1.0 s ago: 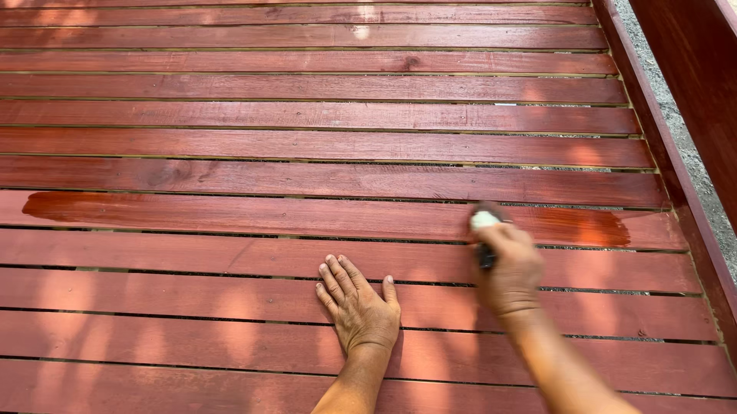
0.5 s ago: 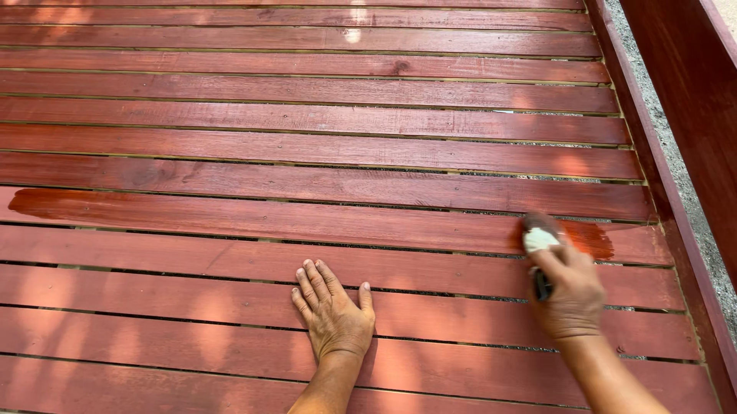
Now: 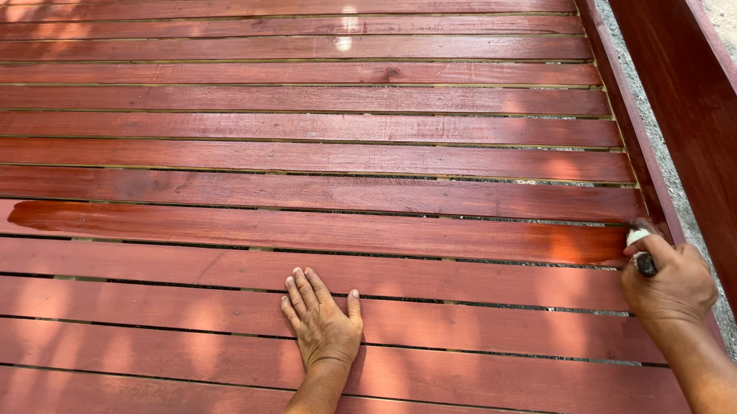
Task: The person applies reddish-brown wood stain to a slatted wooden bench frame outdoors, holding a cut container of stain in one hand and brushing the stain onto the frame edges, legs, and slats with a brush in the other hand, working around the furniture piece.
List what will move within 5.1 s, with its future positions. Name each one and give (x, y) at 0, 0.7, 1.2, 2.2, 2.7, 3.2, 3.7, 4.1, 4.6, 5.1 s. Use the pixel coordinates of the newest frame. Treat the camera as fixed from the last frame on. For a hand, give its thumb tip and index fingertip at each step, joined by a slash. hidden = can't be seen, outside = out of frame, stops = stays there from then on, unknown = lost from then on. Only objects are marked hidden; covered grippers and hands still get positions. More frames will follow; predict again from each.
paintbrush with black and white handle: (640, 245) (557, 245) (374, 237) (449, 222) (232, 209) (77, 208) (138, 220) (278, 227) (419, 236) (189, 221)
left hand: (354, 290)/(304, 268) (359, 291)/(309, 269) (358, 288)/(307, 266) (380, 286)/(328, 255) (104, 303)/(61, 271) (123, 321)/(89, 293) (115, 320)/(84, 292) (100, 313)/(68, 284) stops
right hand: (631, 253)/(626, 252) (547, 251)/(553, 244) (371, 247)/(376, 243) (440, 220)/(443, 216) (228, 210)/(226, 205) (75, 208)/(69, 203) (137, 221)/(140, 213) (275, 228)/(282, 222) (414, 232)/(424, 235) (191, 229)/(188, 224)

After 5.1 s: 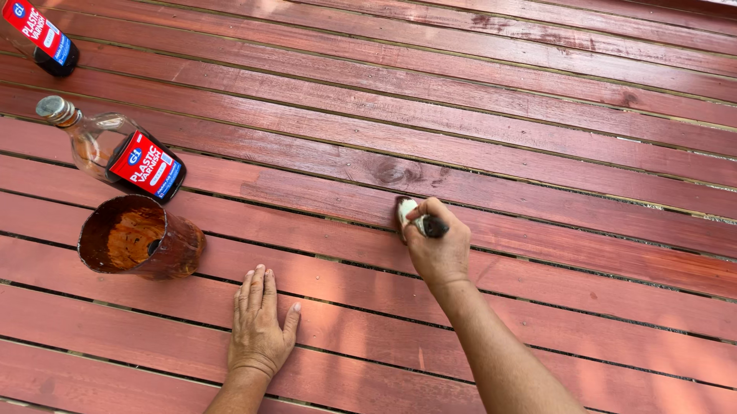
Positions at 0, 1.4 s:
right hand: (414, 226)/(418, 221) (630, 257)/(641, 255)

